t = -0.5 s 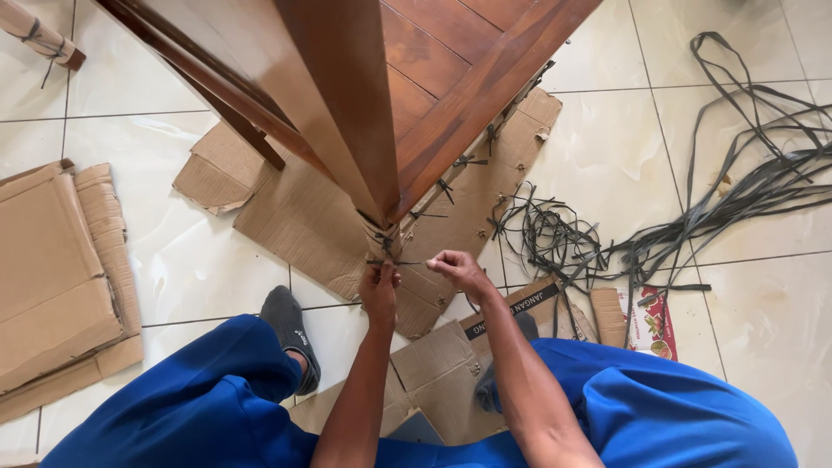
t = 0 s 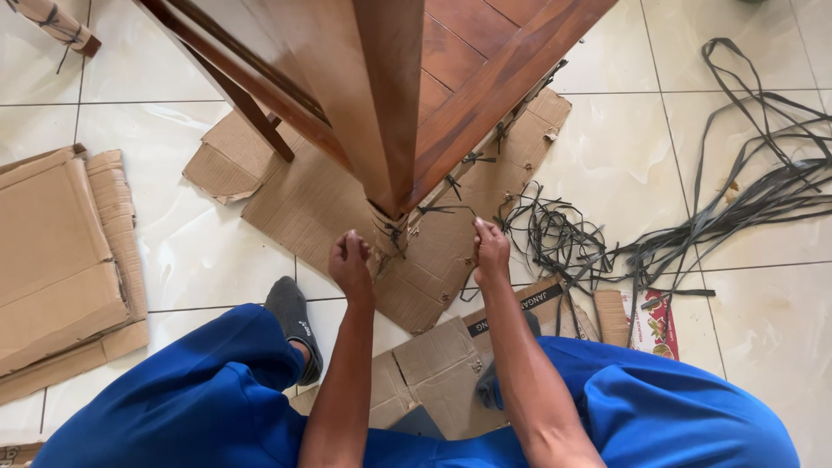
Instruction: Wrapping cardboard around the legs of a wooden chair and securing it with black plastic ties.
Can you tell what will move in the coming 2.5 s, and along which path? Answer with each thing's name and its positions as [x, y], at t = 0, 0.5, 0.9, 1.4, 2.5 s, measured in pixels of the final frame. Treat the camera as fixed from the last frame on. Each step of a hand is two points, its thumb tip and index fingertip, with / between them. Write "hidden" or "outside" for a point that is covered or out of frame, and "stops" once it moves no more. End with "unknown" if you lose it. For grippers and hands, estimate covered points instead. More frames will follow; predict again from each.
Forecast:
black plastic tie: [422, 212] [394, 221] [384, 214] [389, 231] [399, 241]
left hand: [351, 233]/[352, 234] [368, 192]/[382, 187] [366, 202]/[365, 207] [369, 227]/[371, 231] [395, 249]/[395, 249]
right hand: [478, 219]/[477, 223] [408, 201]/[404, 207] [411, 210]/[411, 216] [412, 229]/[407, 219] [417, 234]/[417, 234]

